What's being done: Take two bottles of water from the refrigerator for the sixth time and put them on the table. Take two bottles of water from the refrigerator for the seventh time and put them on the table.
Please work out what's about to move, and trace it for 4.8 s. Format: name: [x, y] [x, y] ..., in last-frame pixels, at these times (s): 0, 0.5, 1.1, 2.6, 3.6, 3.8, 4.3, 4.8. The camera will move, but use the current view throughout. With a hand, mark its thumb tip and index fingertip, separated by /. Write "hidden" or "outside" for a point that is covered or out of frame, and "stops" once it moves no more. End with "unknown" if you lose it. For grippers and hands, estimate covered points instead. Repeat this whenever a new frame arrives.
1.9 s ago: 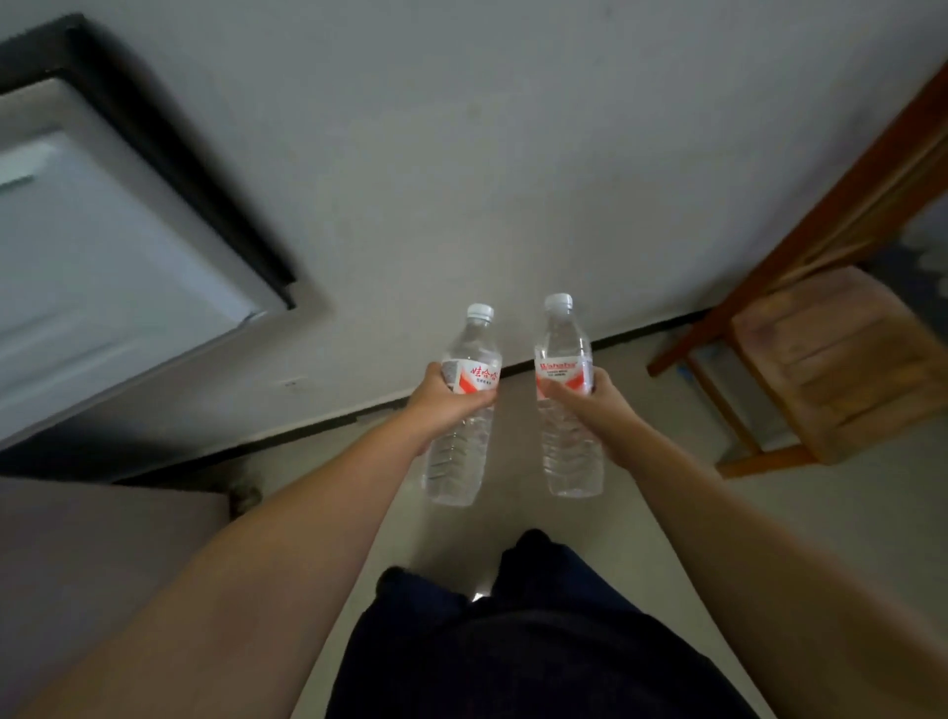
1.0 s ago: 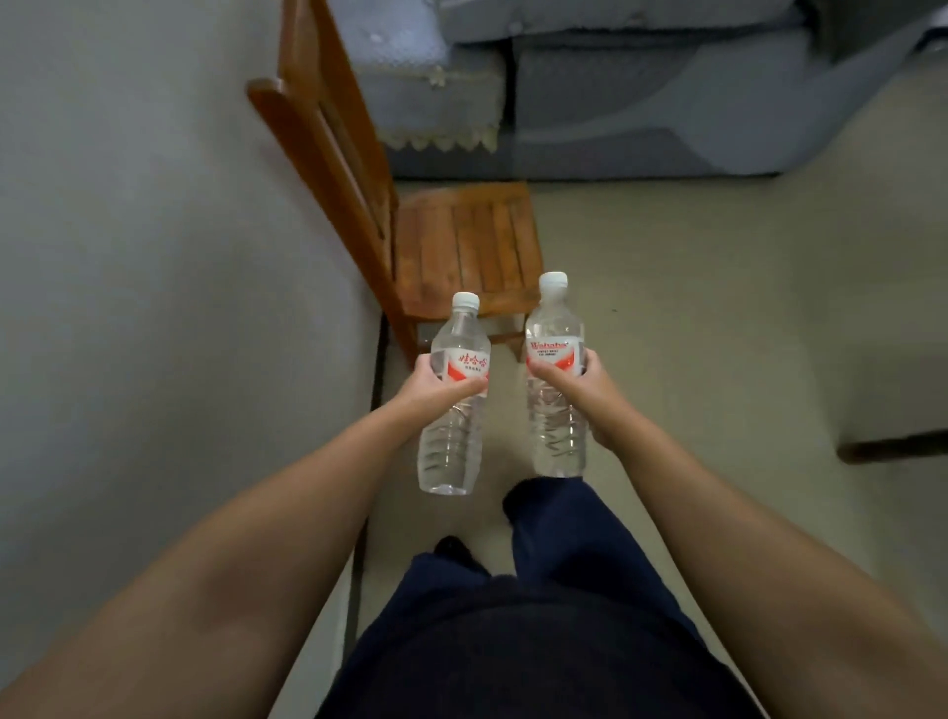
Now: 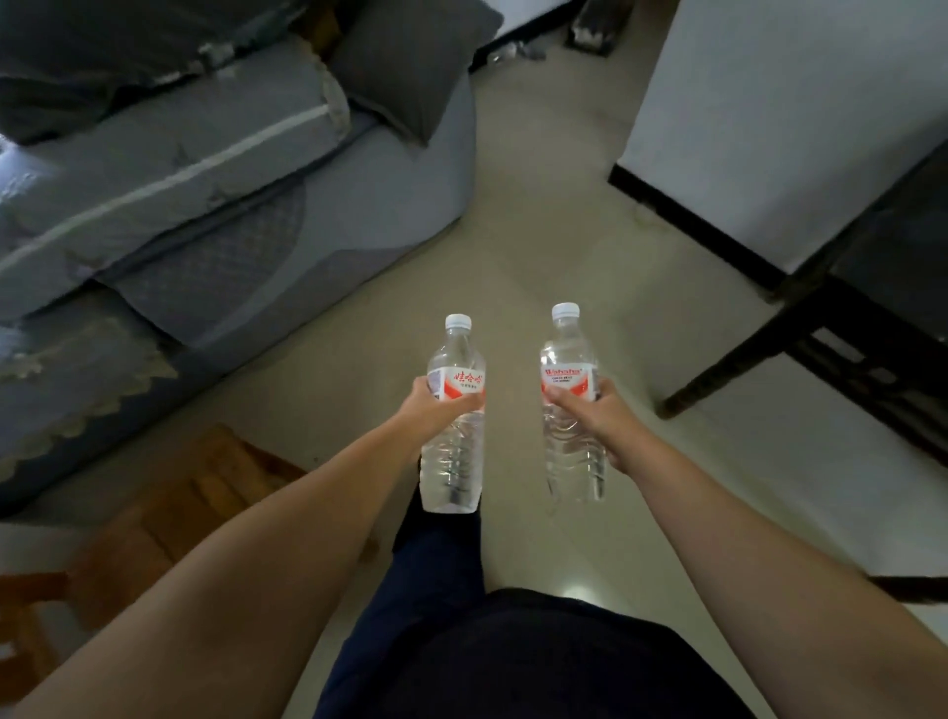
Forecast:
clear water bottle with red-white label: [453, 415] [471, 212] [674, 140] outside outside outside outside hidden
clear water bottle with red-white label: [572, 405] [566, 262] [748, 198] outside outside outside outside hidden
left hand: [489, 396]/[454, 388] [503, 207]/[490, 216] [698, 154]/[691, 146] outside outside outside [869, 67]/[864, 75] [737, 50]/[731, 52]
right hand: [541, 389]/[561, 386] [545, 226]/[560, 253] [739, 165]/[738, 185] outside outside outside [902, 123]/[895, 136] [803, 57]/[792, 63]

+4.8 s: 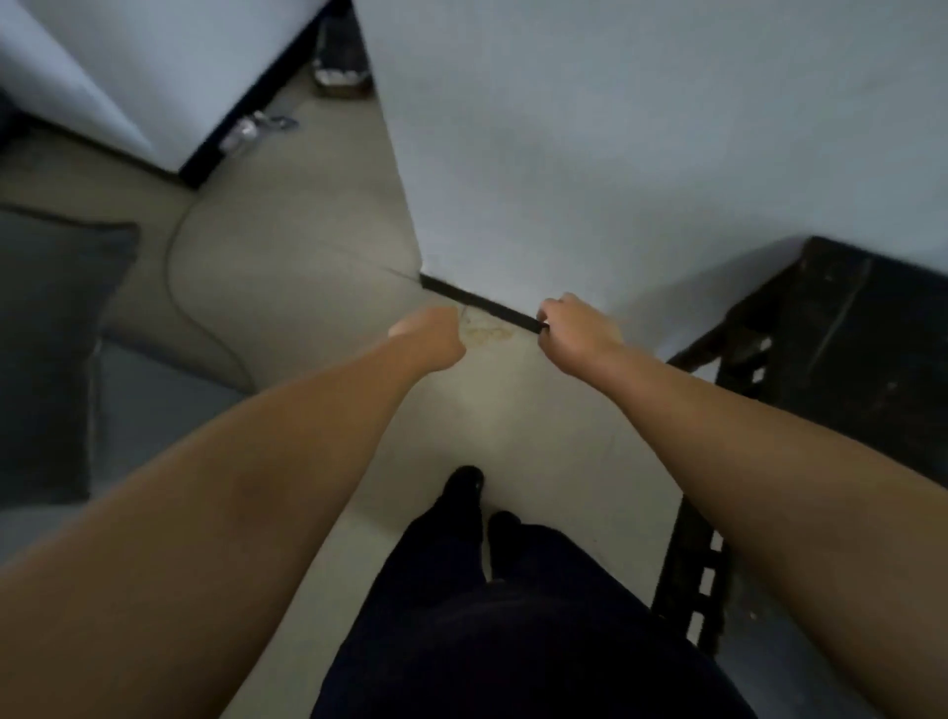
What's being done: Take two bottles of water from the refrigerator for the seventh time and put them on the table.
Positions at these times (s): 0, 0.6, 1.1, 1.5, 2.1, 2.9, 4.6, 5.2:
left hand: [451, 338]/[451, 318] [221, 649]/[204, 628] outside outside outside unknown
right hand: [553, 323]/[544, 317] [295, 530]/[287, 513] outside outside outside unknown

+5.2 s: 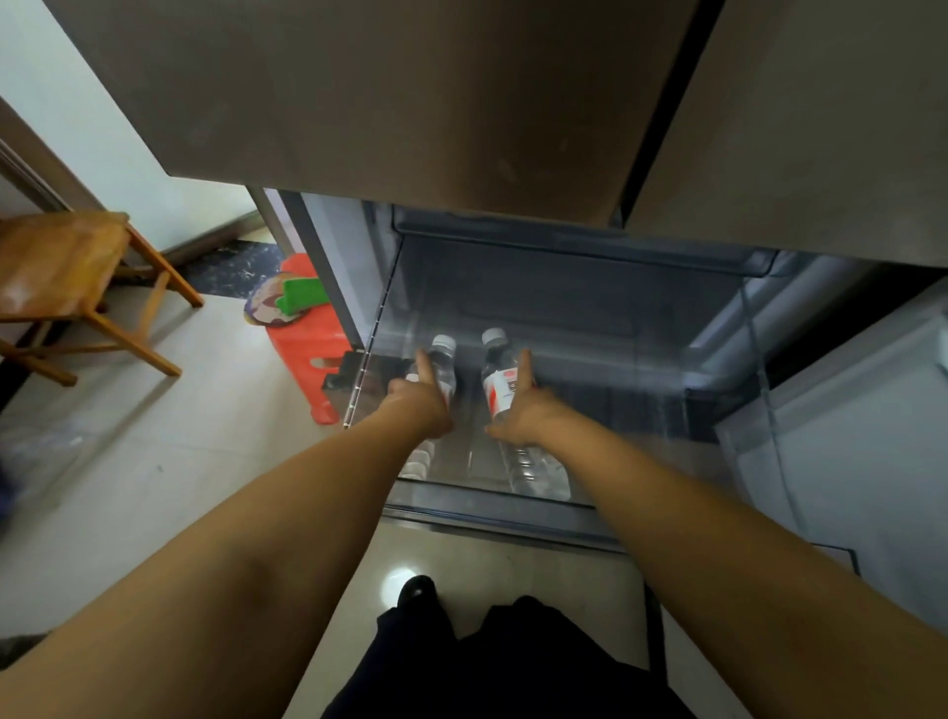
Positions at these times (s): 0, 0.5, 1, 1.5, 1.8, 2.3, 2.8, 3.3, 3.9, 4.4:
clear water bottle with red-white label: [428, 408] [493, 400] [523, 444] outside outside hidden hidden hidden hidden hidden
clear water bottle with red-white label: [518, 418] [564, 398] [643, 498] hidden hidden hidden hidden hidden hidden hidden
left hand: [450, 421]/[425, 359] [509, 355]/[503, 360] [593, 353]/[606, 377] [775, 675]/[767, 691] outside outside unknown
right hand: [490, 429]/[528, 346] [549, 344]/[531, 365] [668, 402]/[622, 385] outside/[807, 699] outside outside unknown

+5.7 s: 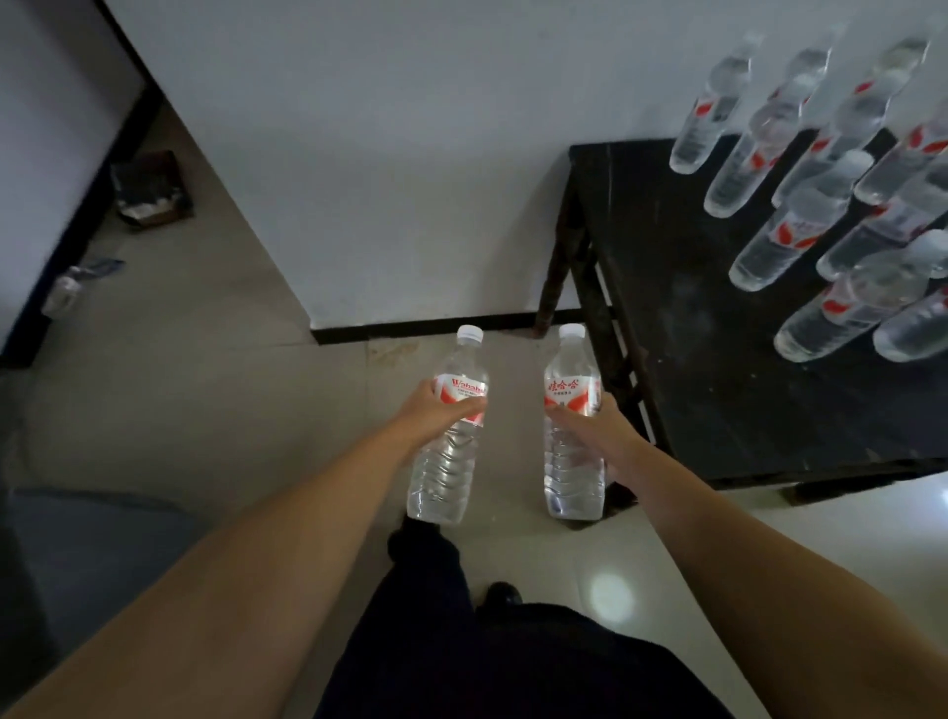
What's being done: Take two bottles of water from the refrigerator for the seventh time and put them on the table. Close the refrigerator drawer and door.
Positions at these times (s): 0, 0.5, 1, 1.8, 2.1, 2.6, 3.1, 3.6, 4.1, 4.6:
clear water bottle with red-white label: [449, 427] [476, 242] [591, 154] [647, 133] [646, 133] [649, 126] [646, 134] [646, 134] hidden hidden
clear water bottle with red-white label: [573, 424] [583, 278] [670, 202] [677, 193] [677, 192] [678, 188] [680, 189] [680, 189] hidden hidden
left hand: [490, 405]/[476, 398] [509, 212]/[497, 216] [616, 124]/[609, 127] [668, 117]/[654, 97] [666, 120]/[649, 98] [642, 140]/[616, 113] [490, 169]/[487, 172] [363, 214]/[357, 223] [333, 352]/[333, 355] [323, 651]/[335, 656]
right hand: [542, 408]/[552, 401] [555, 237]/[571, 245] [644, 159]/[684, 165] [655, 160]/[701, 153] [656, 160]/[703, 155] [655, 175]/[713, 177] [548, 197]/[545, 209] [434, 213]/[449, 224] [370, 299]/[381, 287] [318, 542]/[327, 526]

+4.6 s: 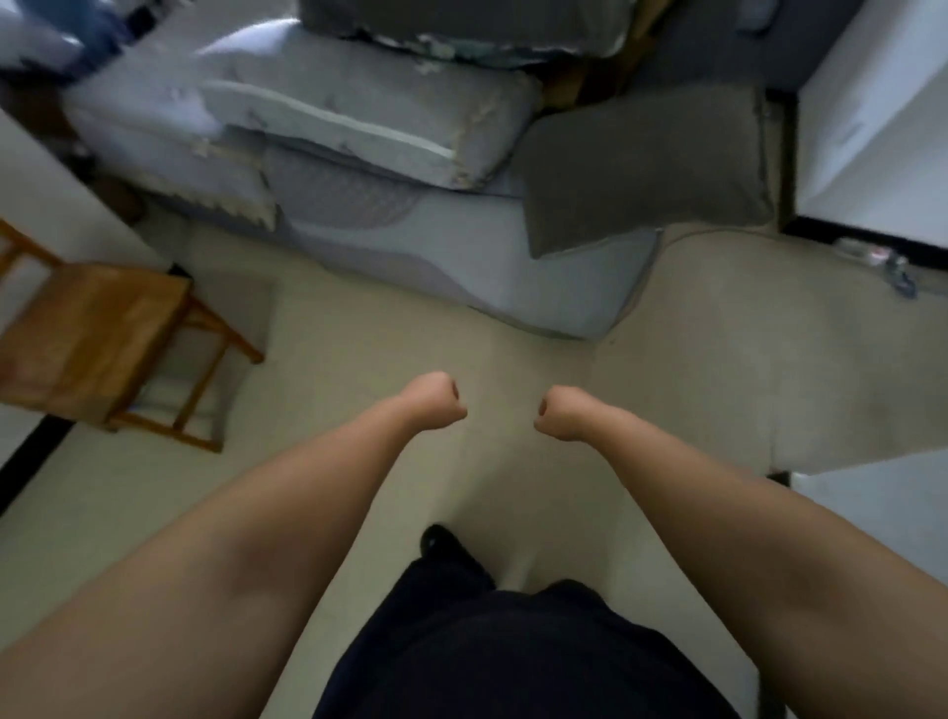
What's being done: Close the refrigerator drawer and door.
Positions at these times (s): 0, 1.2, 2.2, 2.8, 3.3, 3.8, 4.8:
left hand: [458, 405]/[452, 412] outside outside outside unknown
right hand: [539, 420]/[549, 431] outside outside outside outside unknown

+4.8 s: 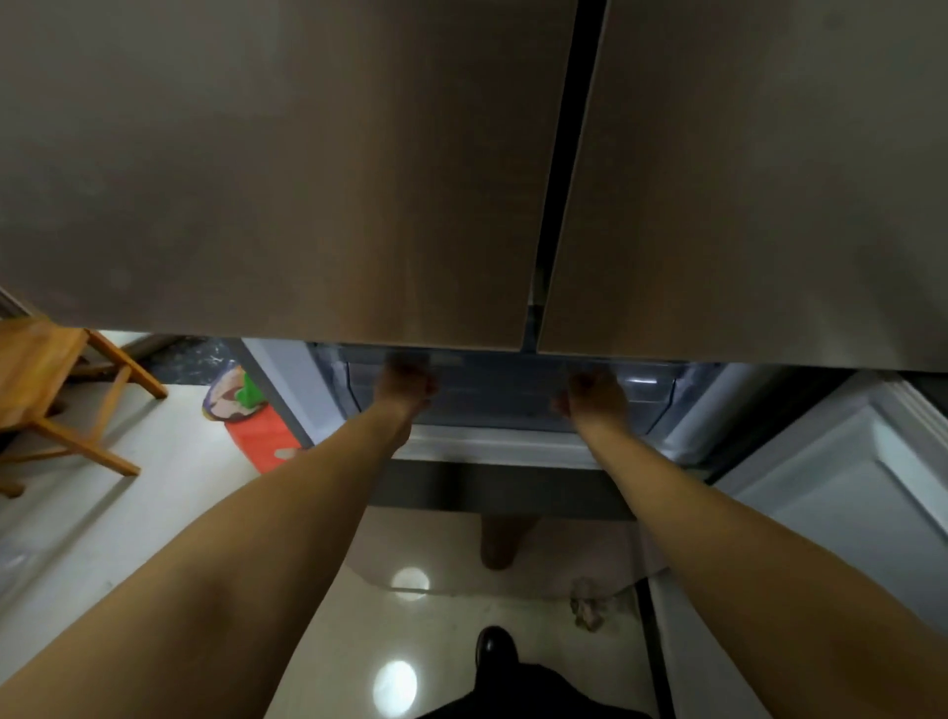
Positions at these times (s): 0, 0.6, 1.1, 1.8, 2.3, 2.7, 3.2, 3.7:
gray refrigerator door with white lining: [852, 497] [852, 497] [852, 497] outside outside [549, 645] [501, 456] [540, 410]
left hand: [425, 373]/[437, 377] [479, 441]/[485, 422] outside unknown
right hand: [570, 381]/[558, 402] [609, 463]/[613, 445] unknown

